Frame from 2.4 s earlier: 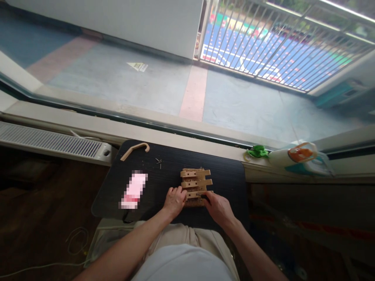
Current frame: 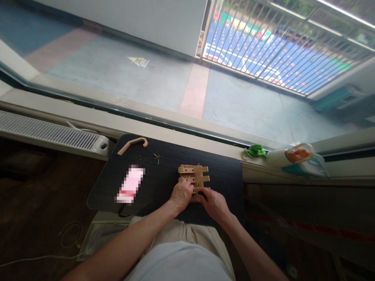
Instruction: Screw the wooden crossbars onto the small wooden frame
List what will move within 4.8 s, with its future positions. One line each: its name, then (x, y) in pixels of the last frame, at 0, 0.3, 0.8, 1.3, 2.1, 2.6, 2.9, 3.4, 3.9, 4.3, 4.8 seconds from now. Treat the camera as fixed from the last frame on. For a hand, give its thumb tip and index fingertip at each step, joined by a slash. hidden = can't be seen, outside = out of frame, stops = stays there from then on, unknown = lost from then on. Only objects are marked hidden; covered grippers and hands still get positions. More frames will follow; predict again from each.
left hand: (192, 189)/(193, 192) (191, 192)/(192, 193) (187, 194)/(189, 193) (188, 195)/(189, 194) (191, 196)/(194, 193) stops

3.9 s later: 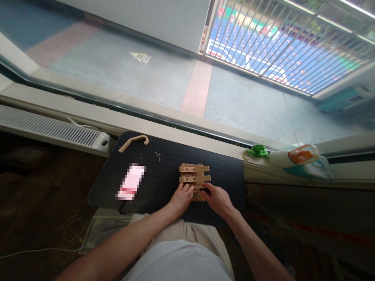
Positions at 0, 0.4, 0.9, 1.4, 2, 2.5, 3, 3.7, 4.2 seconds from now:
left hand: (191, 196)/(196, 191) (191, 197)/(196, 191) (192, 196)/(195, 191) (191, 196)/(196, 191) (191, 195)/(195, 192) (193, 195)/(194, 195) (187, 197)/(188, 187) (182, 193)/(184, 188) (182, 192)/(185, 189)
right hand: (204, 191)/(202, 187) (206, 191)/(204, 188) (206, 191)/(203, 189) (205, 191)/(203, 190) (207, 192)/(205, 191) (207, 195)/(206, 197) (207, 196)/(205, 197) (205, 193)/(203, 195) (204, 193)/(202, 193)

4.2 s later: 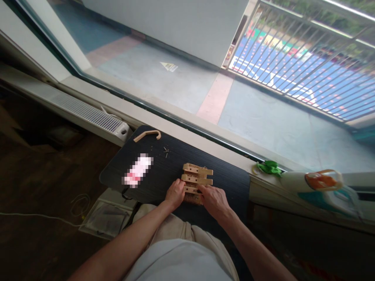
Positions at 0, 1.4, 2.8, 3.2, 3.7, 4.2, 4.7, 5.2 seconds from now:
small black-handled screwdriver: (199, 191) (199, 190) (202, 191) (202, 191) (203, 190) (204, 191) (205, 189) (206, 195)

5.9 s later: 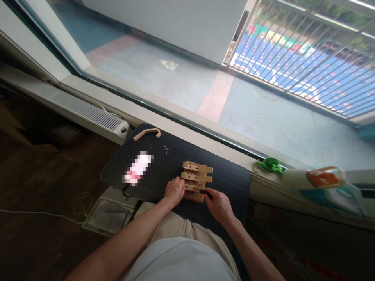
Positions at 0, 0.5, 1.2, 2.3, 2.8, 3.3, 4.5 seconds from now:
small black-handled screwdriver: (205, 192) (209, 192) (204, 192) (199, 189) stops
right hand: (207, 194)/(204, 191) (208, 196)/(205, 191) (205, 195)/(202, 192) (202, 191)/(200, 192) stops

